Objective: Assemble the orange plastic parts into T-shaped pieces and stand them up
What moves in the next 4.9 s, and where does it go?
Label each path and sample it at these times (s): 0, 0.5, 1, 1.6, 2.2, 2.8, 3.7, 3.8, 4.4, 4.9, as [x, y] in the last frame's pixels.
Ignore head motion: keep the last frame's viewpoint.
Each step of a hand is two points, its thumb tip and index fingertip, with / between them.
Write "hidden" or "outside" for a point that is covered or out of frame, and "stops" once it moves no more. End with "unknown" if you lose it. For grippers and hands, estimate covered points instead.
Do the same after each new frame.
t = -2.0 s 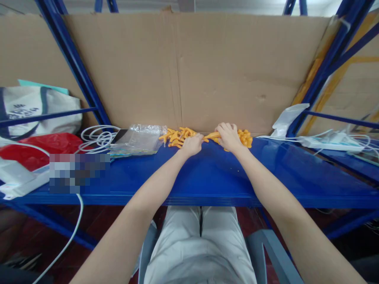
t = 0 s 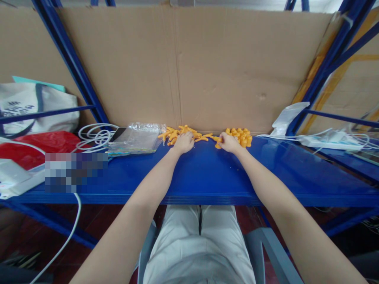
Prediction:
orange T-shaped corkscrew handle: [207, 136] [207, 136] [207, 136] [205, 137] [204, 124] [200, 133] [198, 137] [198, 137] [188, 130] [191, 129]
orange plastic sleeve: [216, 139] [216, 139] [216, 139] [216, 138] [215, 128] [209, 132] [209, 136] [210, 137] [222, 131] [219, 133]
left hand: [191, 139]/[193, 139] [194, 138]/[194, 133] [192, 136]/[193, 133] [192, 137]/[195, 134] [193, 138]/[195, 130] [197, 136]/[200, 134] [200, 139]/[202, 138] [200, 139]/[201, 138] [192, 133]/[194, 133] [191, 133]/[195, 132]
right hand: [219, 143]/[219, 141] [225, 143]/[224, 137] [215, 141]/[215, 139] [218, 141]/[216, 139] [218, 133]/[213, 128] [211, 132]/[210, 128] [209, 138]/[206, 133] [212, 138]/[207, 133] [222, 133]/[221, 127] [218, 134]/[215, 129]

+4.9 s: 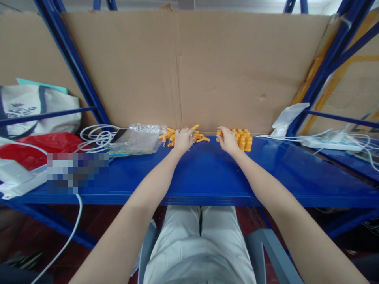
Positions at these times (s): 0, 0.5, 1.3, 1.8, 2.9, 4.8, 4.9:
orange plastic sleeve: [219, 134] [218, 142] [221, 143] stops
left hand: [192, 134]/[196, 133] [194, 133]/[197, 132] [193, 141]/[193, 133] [193, 140]/[191, 133] [131, 132]/[115, 125] [185, 137]/[186, 137] [185, 137]/[186, 136]
right hand: [218, 135]/[215, 130] [220, 140]/[217, 137] [220, 141]/[219, 141] [220, 141]/[218, 138] stops

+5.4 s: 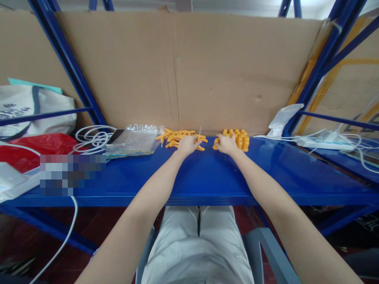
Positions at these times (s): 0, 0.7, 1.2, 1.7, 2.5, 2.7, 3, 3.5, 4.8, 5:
orange plastic sleeve: [216, 144] [216, 143] [216, 138] [215, 140] [211, 140] stops
right hand: [217, 141]/[217, 138] [214, 144]/[216, 142] [217, 140]/[212, 137] [215, 141]/[209, 138] [213, 142]/[206, 132] [211, 139]/[209, 129] [211, 137]/[211, 129] [211, 137]/[213, 134] [208, 143]/[211, 139] [209, 137]/[211, 141]

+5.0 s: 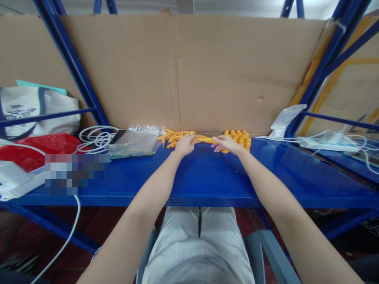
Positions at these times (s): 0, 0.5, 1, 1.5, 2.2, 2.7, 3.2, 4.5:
right hand: [210, 138]/[212, 142] [211, 140]/[212, 137] [210, 139]/[213, 138] [212, 132]/[216, 144] [212, 139]/[213, 140] [214, 134]/[215, 143] [211, 139]/[213, 139] [207, 144]/[202, 145]

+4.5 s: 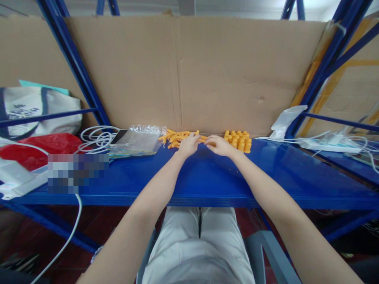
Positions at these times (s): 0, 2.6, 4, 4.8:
orange plastic sleeve: [207, 141] hidden [220, 132] [220, 133]
orange T-shaped corkscrew handle: [198, 138] hidden [218, 123] [218, 123]
left hand: [199, 142]/[201, 139] [196, 142]/[201, 141] [196, 149]/[200, 147] [190, 140]/[196, 140]

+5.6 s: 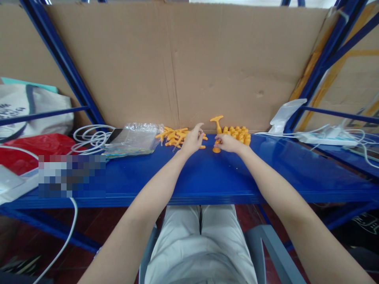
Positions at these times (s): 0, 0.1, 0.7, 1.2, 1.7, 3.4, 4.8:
orange plastic sleeve: [217, 147] [216, 147] [217, 144] [218, 142] [220, 140] [215, 142] [212, 137]
left hand: [201, 133]/[204, 125] [203, 138]/[206, 130] [206, 149]/[200, 149] [208, 144]/[199, 151] [206, 145]/[198, 151] [199, 142]/[200, 138] [197, 140]/[195, 136]
right hand: [215, 145]/[211, 139] [214, 147]/[212, 140] [215, 148]/[216, 145] [220, 145]/[216, 142] [221, 143]/[218, 140] [214, 144]/[210, 142] [214, 129]/[214, 140]

